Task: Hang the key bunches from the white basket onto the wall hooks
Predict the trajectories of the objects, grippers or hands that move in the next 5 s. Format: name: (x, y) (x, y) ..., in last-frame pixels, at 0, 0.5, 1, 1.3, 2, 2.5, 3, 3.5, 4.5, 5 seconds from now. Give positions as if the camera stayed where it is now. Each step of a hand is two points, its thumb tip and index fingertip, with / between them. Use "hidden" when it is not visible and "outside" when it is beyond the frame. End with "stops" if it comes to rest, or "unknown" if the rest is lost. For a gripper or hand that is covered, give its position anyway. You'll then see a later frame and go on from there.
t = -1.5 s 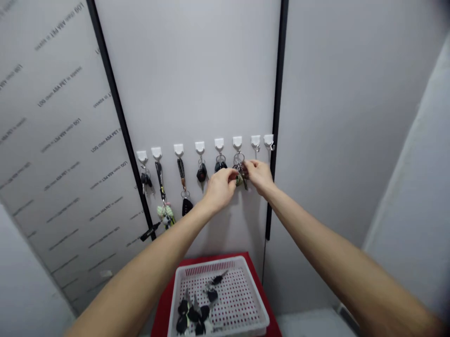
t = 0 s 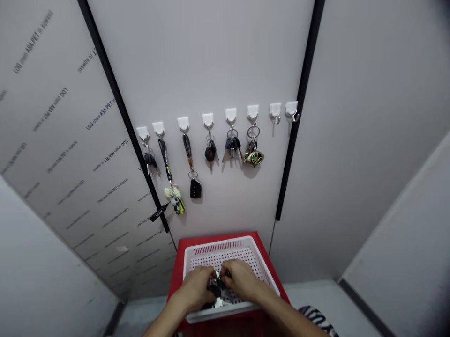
key bunch with long dark grey fob: (213, 289) (211, 289) (207, 254) (217, 250) (275, 143) (272, 135) stops
black keys with metal clip: (224, 279) (222, 283) (237, 271) (239, 273) (239, 273) (239, 273) (239, 273) (238, 267) (238, 228) (302, 126)
left hand: (211, 300)/(215, 282) (201, 296)/(209, 293) (206, 252)/(206, 250) (217, 250)/(216, 246) (272, 151)/(278, 139) (268, 152)/(275, 145) (208, 264)/(215, 252) (195, 287)/(201, 287) (248, 230)/(247, 225) (289, 144)/(293, 135)
right hand: (227, 278)/(223, 279) (228, 285)/(223, 281) (236, 261)/(232, 259) (220, 254)/(216, 251) (279, 133)/(277, 136) (281, 126)/(277, 129) (248, 222)/(242, 222) (238, 275)/(231, 265) (246, 218)/(239, 216) (307, 119)/(301, 115)

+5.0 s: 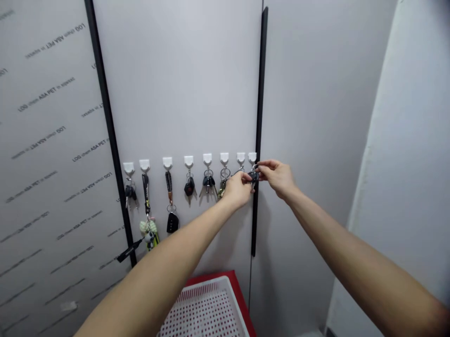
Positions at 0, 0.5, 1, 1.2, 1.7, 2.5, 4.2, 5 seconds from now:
lanyard keys with neon yellow tag and pale green charm: (149, 231) (149, 231) (149, 231) (149, 231) (149, 231) (149, 231) (127, 231) (136, 237)
black car fob with leather strap: (172, 222) (172, 222) (172, 222) (172, 222) (172, 222) hidden (196, 216) (202, 181)
small bunch of black-headed keys: (130, 193) (130, 193) (130, 193) (130, 193) (130, 193) (130, 193) (132, 191) (162, 190)
black keys with red-dot fob: (189, 187) (189, 187) (189, 187) (189, 187) (189, 187) (189, 187) (188, 187) (190, 164)
left hand: (249, 187)/(251, 180) (256, 202)/(256, 193) (176, 277)/(175, 246) (164, 224)/(146, 190) (166, 207)/(148, 170) (157, 212)/(150, 171) (137, 197)/(132, 198) (157, 198)/(151, 204)

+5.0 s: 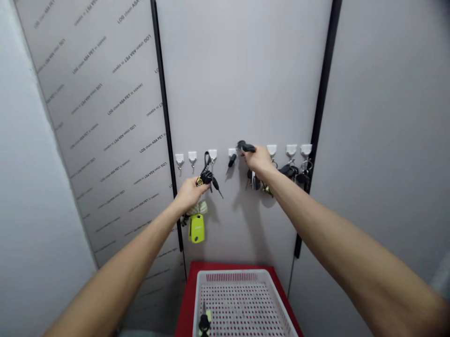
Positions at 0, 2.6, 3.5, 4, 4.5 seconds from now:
key bunch with gold oval pendant: (268, 187) (279, 155) (268, 262) (262, 314) (262, 314)
lanyard keys with neon yellow tag and pale green charm: (197, 217) (248, 322) stops
black car fob with leather strap: (251, 173) (266, 305) stops
key bunch with long dark grey fob: (288, 171) hidden (293, 173) (303, 152) (292, 152)
black keys with metal clip: (302, 178) (302, 178) (302, 178) (312, 156) (310, 148)
left hand: (209, 187)/(204, 191) (263, 175)/(261, 176) unknown
right hand: (242, 152)/(238, 157) (280, 134)/(272, 140) (289, 175)/(295, 168) (312, 146)/(312, 150) (301, 139)/(303, 146)

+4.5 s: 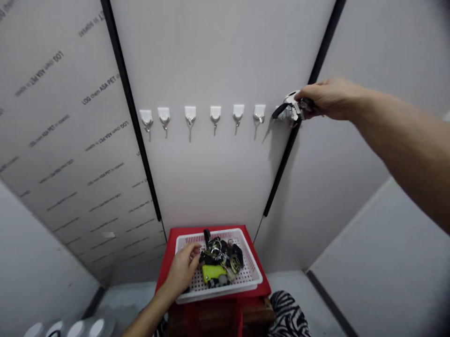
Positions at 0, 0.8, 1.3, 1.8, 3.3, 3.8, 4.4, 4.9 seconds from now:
lanyard keys with neon yellow tag and pale green charm: (214, 272) (214, 272) (214, 272) (214, 272) (214, 272) (214, 272) (206, 257) (197, 258)
black keys with metal clip: (302, 107) (228, 252) hidden hidden hidden hidden hidden hidden
left hand: (197, 255)/(201, 248) (207, 261)/(205, 255) unknown
right hand: (298, 91)/(296, 105) (226, 255)/(222, 249) (238, 226)/(233, 240) (241, 174)/(241, 201) (218, 248)/(216, 250) (219, 248)/(216, 252) (223, 246)/(220, 252) (212, 242)/(208, 233)

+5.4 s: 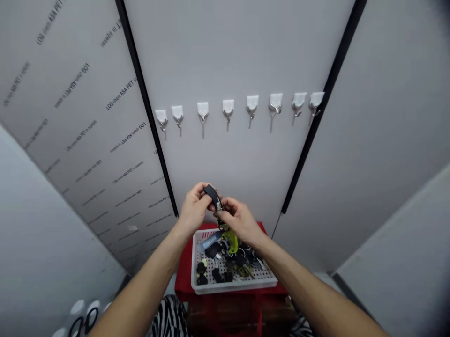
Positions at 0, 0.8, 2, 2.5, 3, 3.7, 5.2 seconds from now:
lanyard keys with neon yellow tag and pale green charm: (226, 234) (186, 195) (176, 186) stops
black keys with metal clip: hidden hidden hidden hidden (236, 253) (233, 248) (184, 151)
left hand: (215, 195)/(214, 192) (165, 141)/(156, 141) (193, 211)/(196, 205) (222, 266)/(227, 253) (230, 259)/(231, 249) (229, 254)/(230, 250) (175, 136)/(179, 142)
right hand: (216, 213)/(215, 211) (173, 152)/(175, 150) (205, 206)/(203, 204) (245, 262)/(241, 258) (242, 267)/(239, 253) (239, 248)/(237, 246) (178, 121)/(175, 122)

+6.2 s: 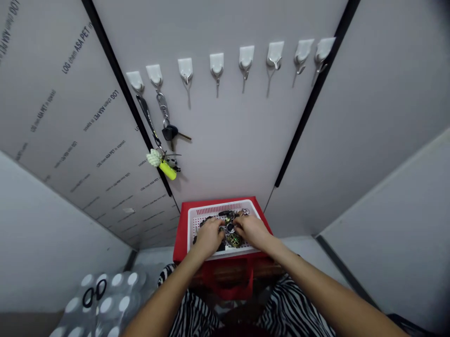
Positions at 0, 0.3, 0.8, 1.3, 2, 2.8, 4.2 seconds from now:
key bunch with gold oval pendant: (233, 234) (230, 233) (231, 234) (227, 229) (210, 155) (194, 122) (192, 121)
left hand: (223, 232)/(226, 226) (224, 234)/(227, 227) (224, 235)/(225, 231) (225, 217)/(225, 221) (205, 141)/(203, 134) (185, 103)/(184, 94) (230, 226)/(230, 221)
right hand: (237, 229)/(235, 227) (234, 231)/(231, 227) (238, 233)/(230, 225) (229, 219)/(223, 217) (210, 135)/(210, 141) (193, 92)/(190, 97) (244, 220)/(239, 218)

